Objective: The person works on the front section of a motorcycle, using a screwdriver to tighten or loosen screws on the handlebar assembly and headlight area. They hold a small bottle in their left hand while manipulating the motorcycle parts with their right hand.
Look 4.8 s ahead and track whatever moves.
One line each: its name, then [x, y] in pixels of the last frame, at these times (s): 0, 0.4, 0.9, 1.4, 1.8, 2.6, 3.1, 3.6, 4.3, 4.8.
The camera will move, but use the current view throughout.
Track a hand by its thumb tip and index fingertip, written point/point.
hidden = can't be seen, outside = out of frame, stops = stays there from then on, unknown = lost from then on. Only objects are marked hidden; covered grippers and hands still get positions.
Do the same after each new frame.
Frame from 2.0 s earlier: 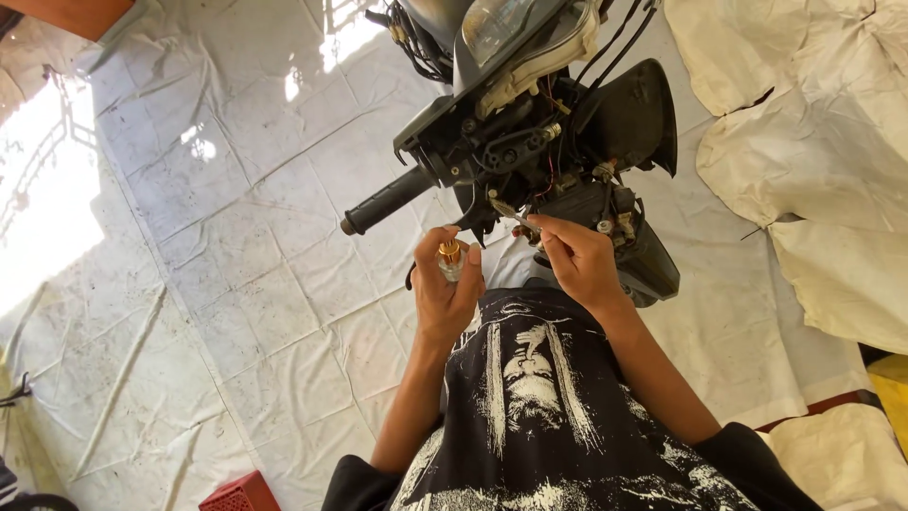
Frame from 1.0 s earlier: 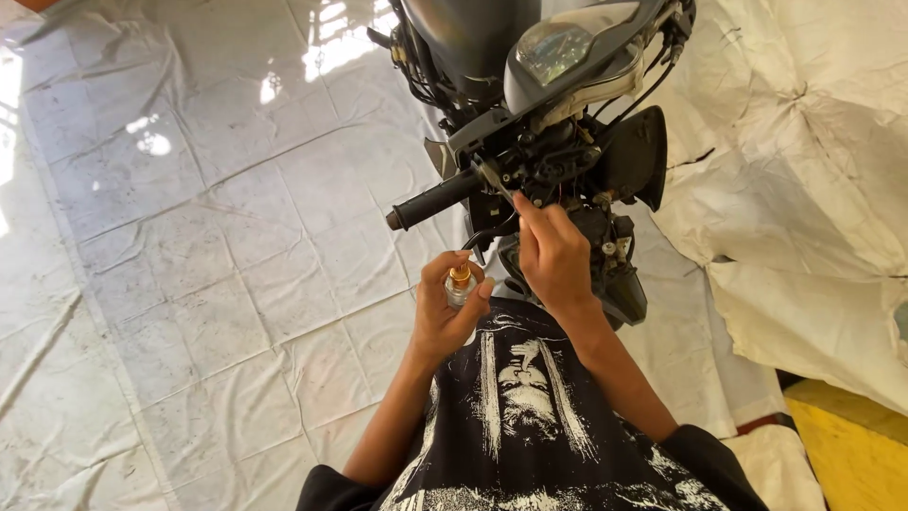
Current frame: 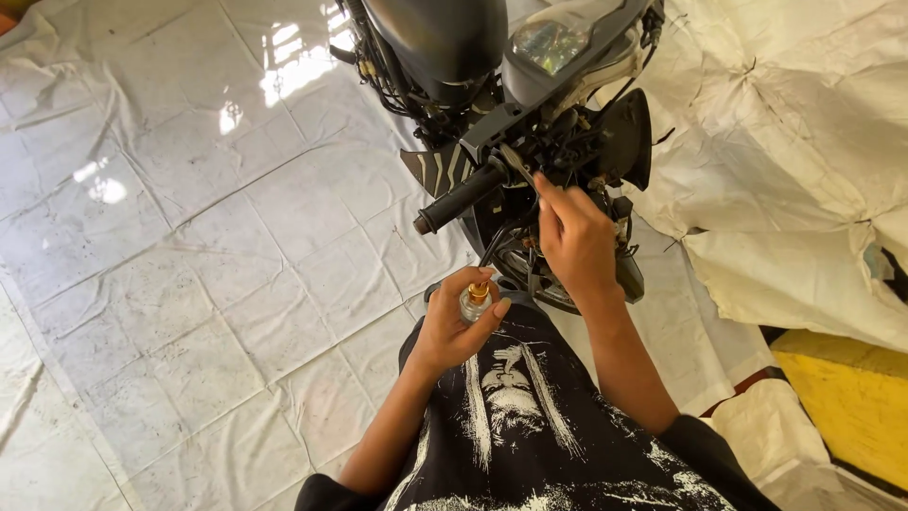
small clear spray bottle with gold nozzle: [475, 304] [471, 307] [469, 314] [468, 312] [470, 317] [475, 324] [478, 320] [466, 321] [492, 312] [542, 312]
slim gray toothbrush-like tool: [526, 175] [530, 167] [546, 181] [538, 180] [538, 202] [550, 192] [546, 195] [555, 180] [566, 145] [564, 137]
left hand: [507, 302]/[490, 274] [502, 306]/[486, 276] [495, 315]/[478, 286] [493, 314]/[479, 281] [495, 317]/[479, 283] [497, 323]/[484, 288] [504, 321]/[491, 289] [493, 320]/[477, 290] [514, 302]/[490, 276] [565, 306]/[539, 279]
right hand: [546, 201]/[534, 178] [550, 189]/[537, 168] [567, 207]/[553, 187] [554, 204]/[543, 184] [555, 226]/[543, 207] [556, 218]/[544, 207] [554, 224]/[544, 211] [583, 190]/[569, 183] [580, 118]/[609, 135] [581, 114]/[589, 116]

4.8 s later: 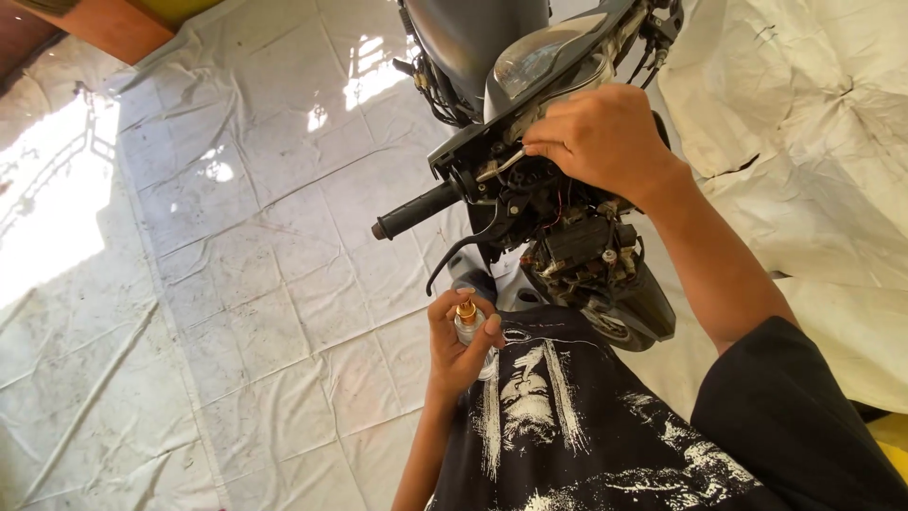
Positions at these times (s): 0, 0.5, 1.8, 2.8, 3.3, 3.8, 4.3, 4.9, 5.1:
small clear spray bottle with gold nozzle: [468, 324] [455, 322] [451, 322] [447, 318] stops
slim gray toothbrush-like tool: [512, 159] [497, 173] [504, 151] [504, 179] [499, 180] [503, 172] stops
left hand: [496, 323]/[468, 292] [482, 314]/[449, 289] [478, 317]/[450, 286] [471, 311]/[442, 282] stops
right hand: [530, 138]/[538, 141] [512, 156]/[518, 155] [526, 136]/[535, 132] [516, 153]/[527, 147] [511, 151]/[520, 148] [525, 126]/[533, 144] [511, 126]/[523, 145] [514, 133]/[523, 147] [524, 125]/[536, 148]

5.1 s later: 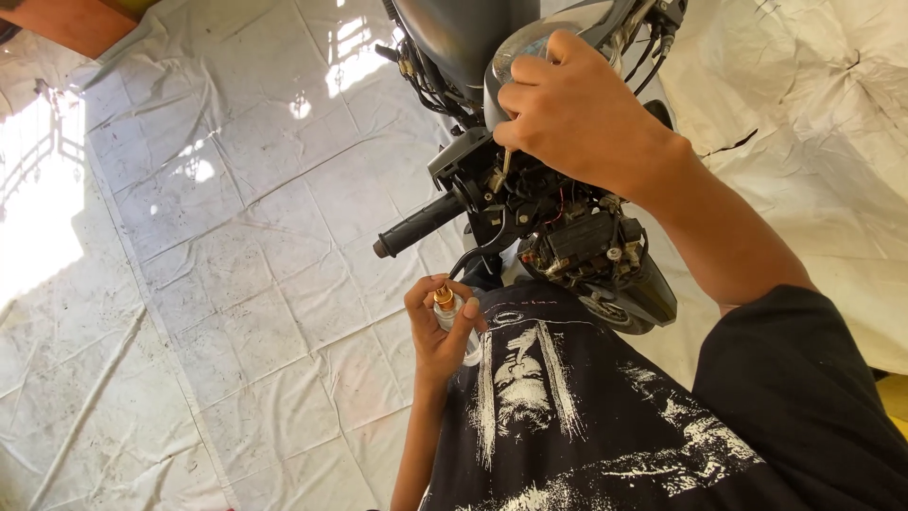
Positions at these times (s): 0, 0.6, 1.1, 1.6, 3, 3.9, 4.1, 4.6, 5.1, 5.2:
small clear spray bottle with gold nozzle: [448, 311] [447, 310] [447, 313] [447, 312] [450, 308] [472, 306] [473, 284] [474, 273] [442, 280] [437, 282]
slim gray toothbrush-like tool: [506, 159] [502, 164] [506, 168] [507, 175] [515, 165] [525, 176] [563, 175] [568, 215] [527, 220] [520, 204]
left hand: [475, 305]/[443, 278] [470, 303]/[440, 273] [466, 300]/[434, 272] [466, 300]/[435, 271] [469, 299]/[440, 269] [499, 304]/[478, 274] [499, 273]/[481, 251] [497, 254]/[474, 229] [461, 267]/[443, 240] [463, 277]/[445, 246]
right hand: [526, 110]/[539, 133] [515, 113]/[523, 132] [516, 124]/[525, 138] [529, 125]/[530, 134] [536, 114]/[542, 135] [544, 147]/[550, 146] [586, 182]/[595, 178] [597, 229]/[588, 221] [549, 239]/[540, 228] [546, 225]/[532, 217]

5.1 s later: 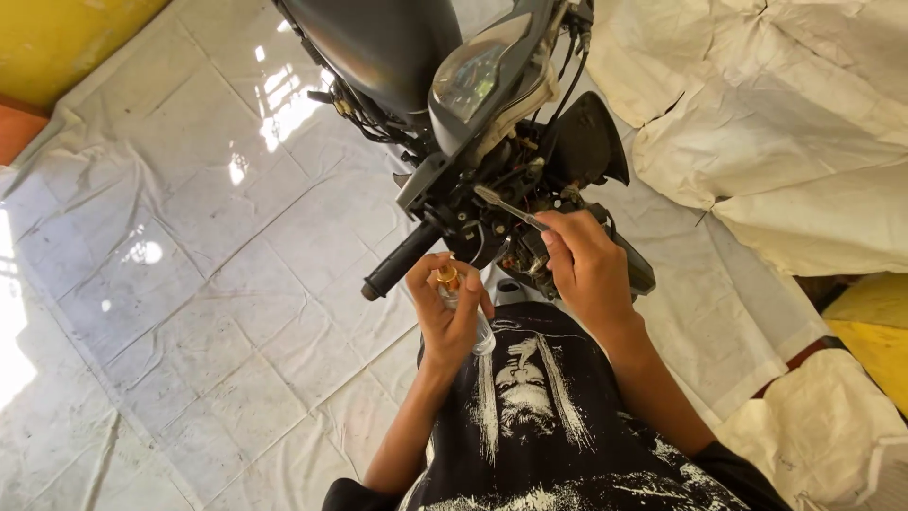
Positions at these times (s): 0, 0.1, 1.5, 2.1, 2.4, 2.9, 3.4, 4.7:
small clear spray bottle with gold nozzle: [455, 295] [452, 299] [503, 299] [495, 302] [478, 292] [446, 297] [446, 302] [435, 305]
slim gray toothbrush-like tool: [522, 214] [510, 201] [574, 178] [549, 177] [529, 181] [511, 194] [499, 192] [518, 189]
left hand: [470, 278]/[446, 257] [475, 287]/[450, 261] [533, 310]/[529, 269] [525, 310]/[518, 272] [510, 296]/[496, 255] [478, 299]/[461, 261] [478, 303]/[460, 268] [467, 307]/[453, 277]
right hand: [549, 227]/[537, 219] [542, 214]/[526, 210] [614, 180]/[602, 186] [590, 182]/[586, 194] [577, 183]/[582, 201] [555, 188]/[552, 194] [549, 191]/[551, 198] [554, 185]/[553, 198]

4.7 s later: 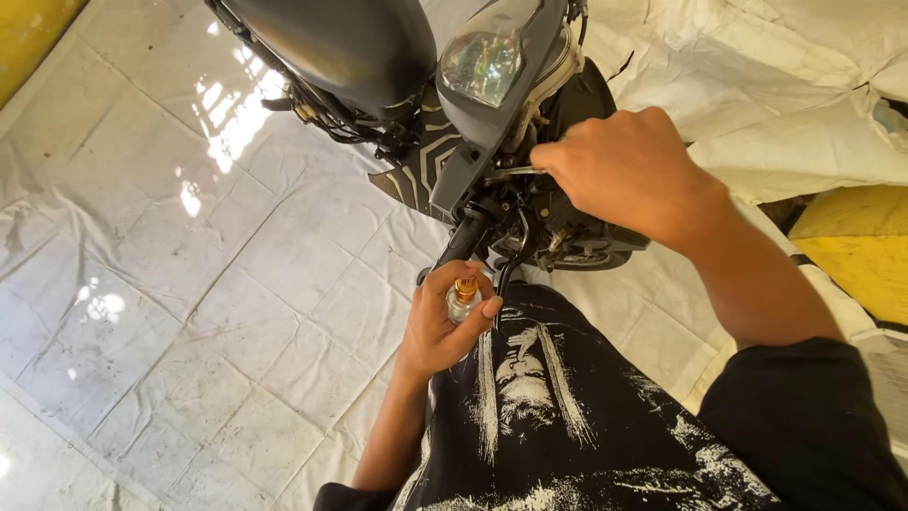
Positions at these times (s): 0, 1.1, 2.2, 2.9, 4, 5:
small clear spray bottle with gold nozzle: [463, 302] [460, 297] [490, 272] [484, 266] [498, 292] [511, 295]
left hand: [495, 299]/[477, 270] [491, 290]/[471, 263] [520, 258]/[494, 231] [497, 236]/[469, 216] [525, 283]/[506, 256] [543, 298]/[530, 260]
right hand: [564, 160]/[562, 174] [571, 192]/[550, 181] [561, 194]/[543, 188] [547, 188]/[528, 180] [563, 190]/[546, 188] [562, 190]/[546, 184]

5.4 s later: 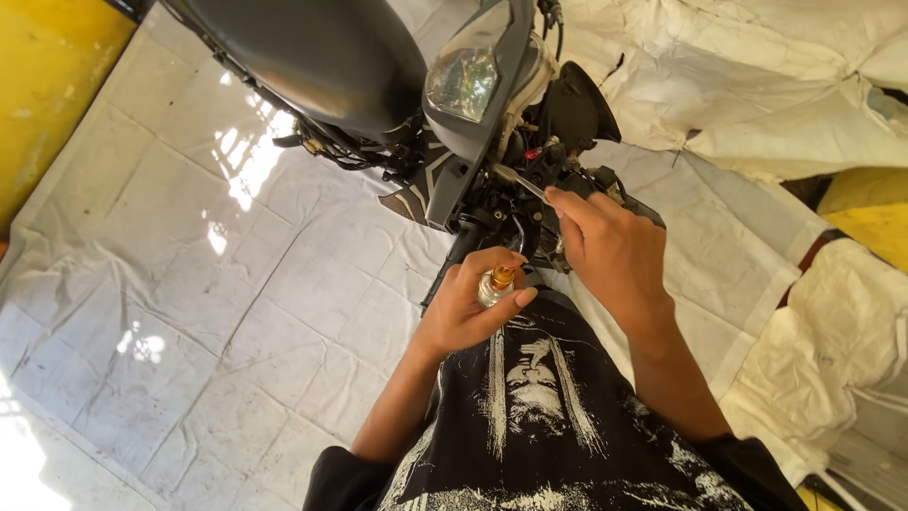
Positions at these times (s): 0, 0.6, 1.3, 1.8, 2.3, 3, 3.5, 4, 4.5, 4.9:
small clear spray bottle with gold nozzle: [495, 288] [518, 283] [495, 274] [493, 269] [491, 270] [491, 268] [497, 262] [525, 265] [563, 242] [572, 234]
slim gray toothbrush-like tool: [532, 187] [542, 187] [535, 192] [529, 190] [524, 192] [522, 180] [591, 162] [544, 130] [553, 136] [549, 136]
left hand: [524, 291]/[516, 258] [544, 295]/[548, 255] [524, 272]/[513, 233] [519, 268]/[507, 227] [519, 267]/[509, 227] [520, 266]/[508, 223] [528, 261]/[515, 220] [543, 244]/[522, 211] [566, 213]/[527, 194] [581, 209]/[536, 193]
right hand: [567, 203]/[555, 205] [577, 210]/[555, 197] [551, 226]/[541, 227] [538, 217]/[541, 233] [528, 222]/[532, 215] [528, 218]/[532, 220] [613, 185]/[601, 182] [573, 141]/[562, 134] [577, 131]/[569, 140] [569, 128]/[572, 127]

